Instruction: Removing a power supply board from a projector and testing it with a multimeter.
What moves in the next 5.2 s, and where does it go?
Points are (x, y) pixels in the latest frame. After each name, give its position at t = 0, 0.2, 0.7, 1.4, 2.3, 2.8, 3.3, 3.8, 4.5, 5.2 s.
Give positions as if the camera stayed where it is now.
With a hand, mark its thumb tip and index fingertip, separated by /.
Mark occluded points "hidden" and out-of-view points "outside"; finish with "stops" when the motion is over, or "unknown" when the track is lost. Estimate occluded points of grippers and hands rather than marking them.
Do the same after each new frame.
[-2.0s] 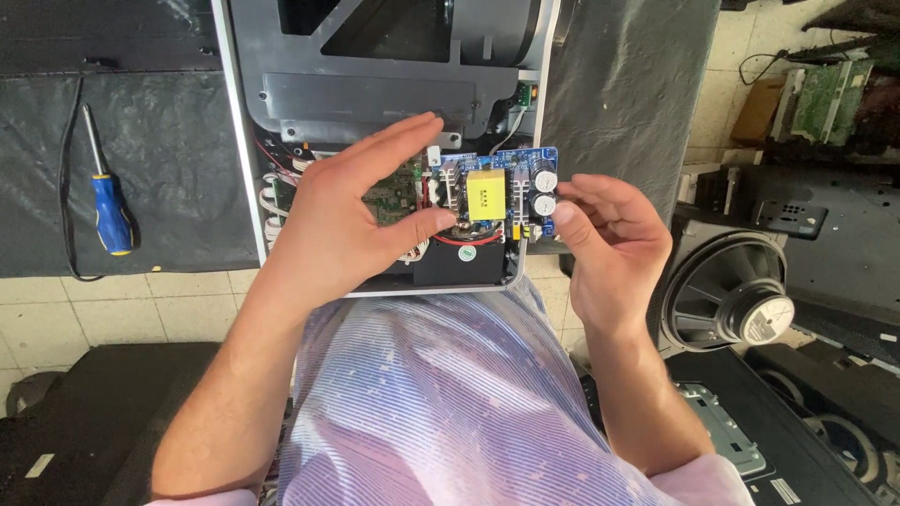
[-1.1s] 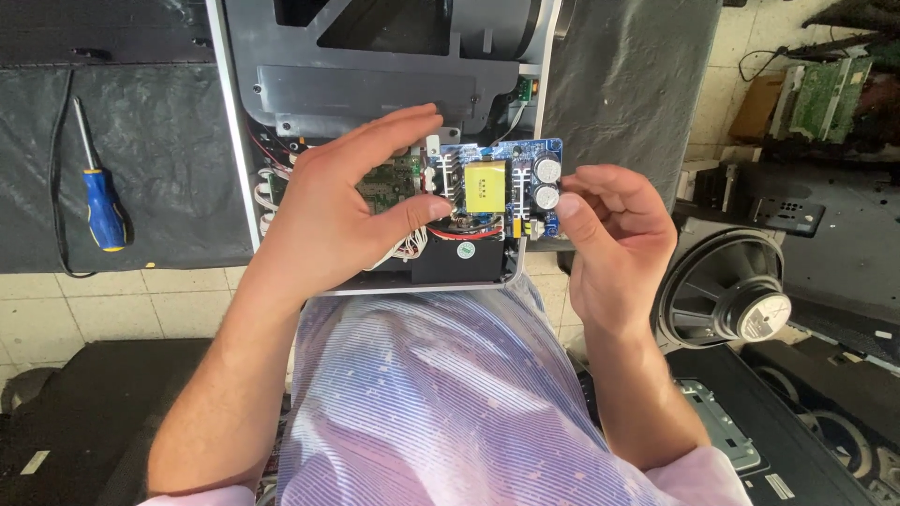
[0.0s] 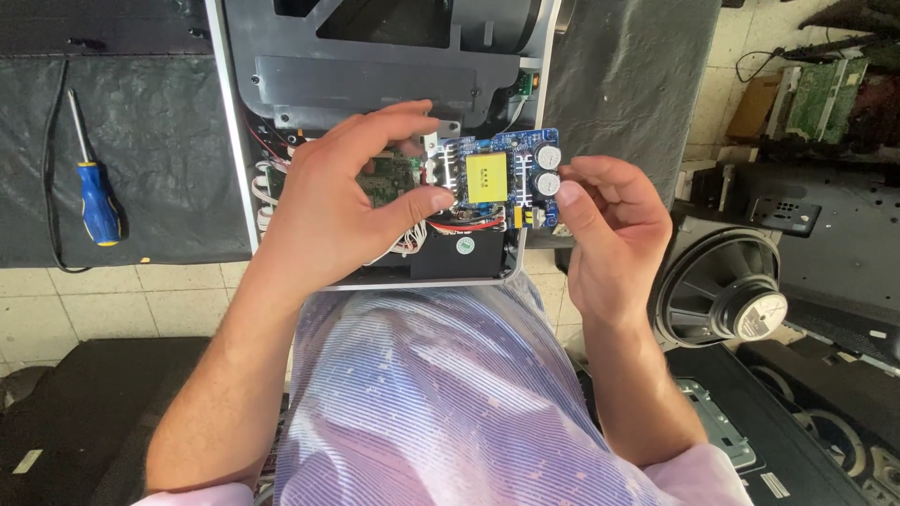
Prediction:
blue power supply circuit board: (495, 176) (495, 176) (496, 175) (490, 252) (486, 272) (486, 273) (493, 264) (493, 264) (469, 271) (451, 227)
left hand: (446, 196)/(438, 124) (449, 195)/(439, 128) (454, 201)/(430, 130) (439, 290)/(445, 301) (436, 337)/(432, 340) (438, 332)/(434, 333) (430, 335)/(419, 323) (433, 317)/(420, 313) (374, 272)/(375, 299) (360, 241)/(371, 288)
right hand: (563, 188)/(579, 165) (563, 186)/(578, 163) (568, 194)/(575, 159) (525, 274)/(549, 266) (498, 337)/(552, 259) (505, 342)/(536, 241) (622, 324)/(606, 243) (839, 393)/(680, 351) (524, 254)/(520, 248) (497, 169)/(497, 160)

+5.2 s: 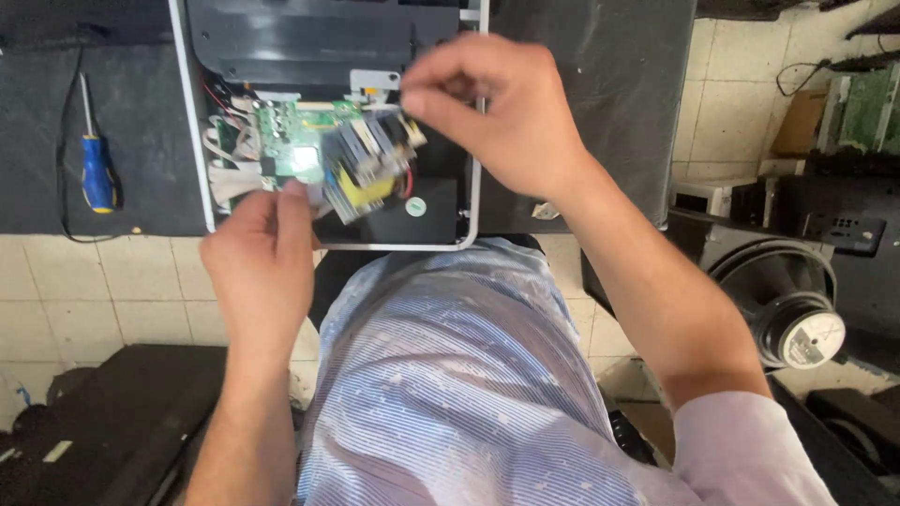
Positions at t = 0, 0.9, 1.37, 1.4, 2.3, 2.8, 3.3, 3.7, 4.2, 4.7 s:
blue power supply circuit board: (368, 162) (368, 137) (385, 173) (387, 176) (410, 241) (391, 251) (386, 258) (399, 252) (412, 244) (430, 249)
left hand: (289, 184)/(306, 238) (291, 176)/(318, 226) (301, 197)/(318, 221) (300, 199)/(319, 212) (324, 224)/(339, 236) (310, 230)/(327, 231) (322, 251)/(328, 240) (324, 254)/(322, 237) (339, 257)/(332, 240) (360, 268)/(340, 240)
right hand: (408, 96)/(407, 86) (433, 118)/(411, 70) (435, 164)/(436, 137) (434, 173)/(436, 146) (478, 238)/(460, 233) (465, 289)/(449, 251) (428, 314)/(426, 264) (447, 303)/(436, 259) (473, 276)/(456, 252) (496, 247)/(483, 221)

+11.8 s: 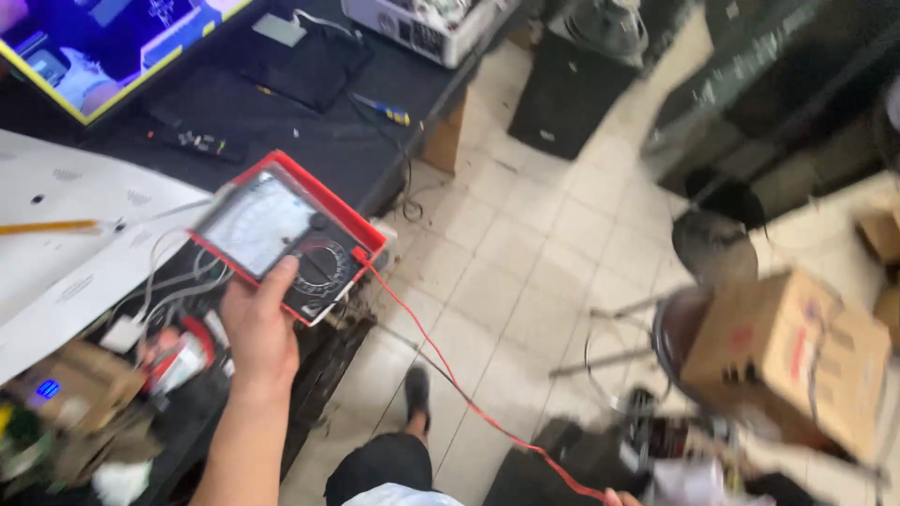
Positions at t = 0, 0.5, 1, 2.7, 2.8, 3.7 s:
red analog multimeter: (287, 236) (421, 121) (406, 106) (414, 38) stops
red test probe: hidden hidden (604, 67) outside outside outside
left hand: (293, 254)/(275, 236) (428, 104)/(412, 116) (410, 87)/(395, 102) outside outside outside

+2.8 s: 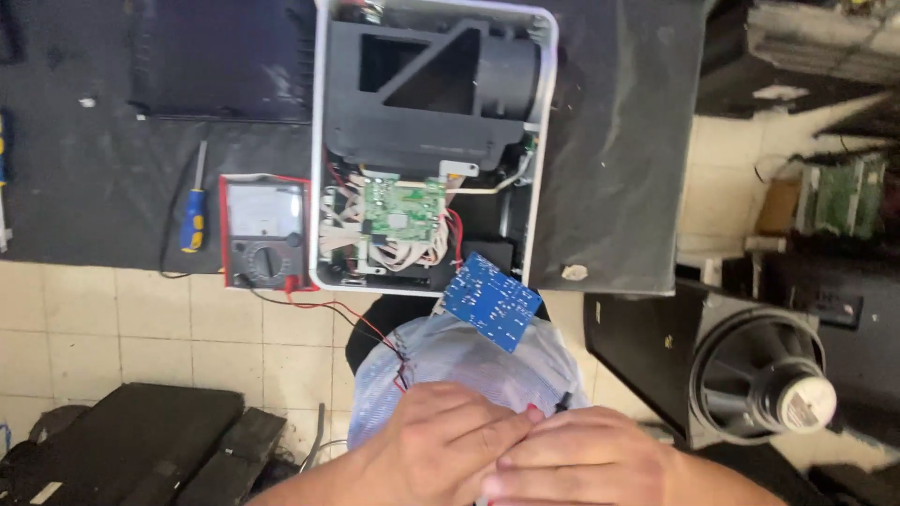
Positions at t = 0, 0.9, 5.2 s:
red test probe: (532, 413) (497, 350) (544, 449)
black test probe: (561, 405) (590, 276) (594, 315)
left hand: (519, 455)/(534, 411) (507, 347)/(501, 342) (567, 432)/(550, 426)
right hand: (544, 394)/(531, 397) (589, 300)/(609, 287) (609, 306)/(584, 309)

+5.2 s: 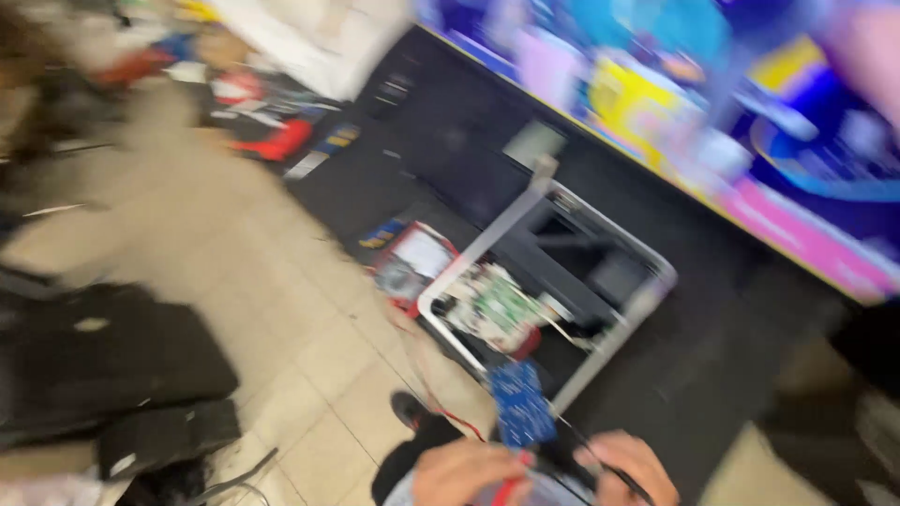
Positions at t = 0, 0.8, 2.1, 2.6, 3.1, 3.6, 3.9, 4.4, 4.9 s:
red test probe: (512, 481) (533, 433) (538, 419) stops
black test probe: (598, 458) (595, 418) (596, 423) stops
left hand: (536, 481)/(527, 468) (548, 429)/(536, 431) (549, 414)/(536, 420) (547, 415)/(535, 423) stops
right hand: (614, 460)/(593, 447) (610, 425)/(592, 415) (593, 425)/(593, 418) stops

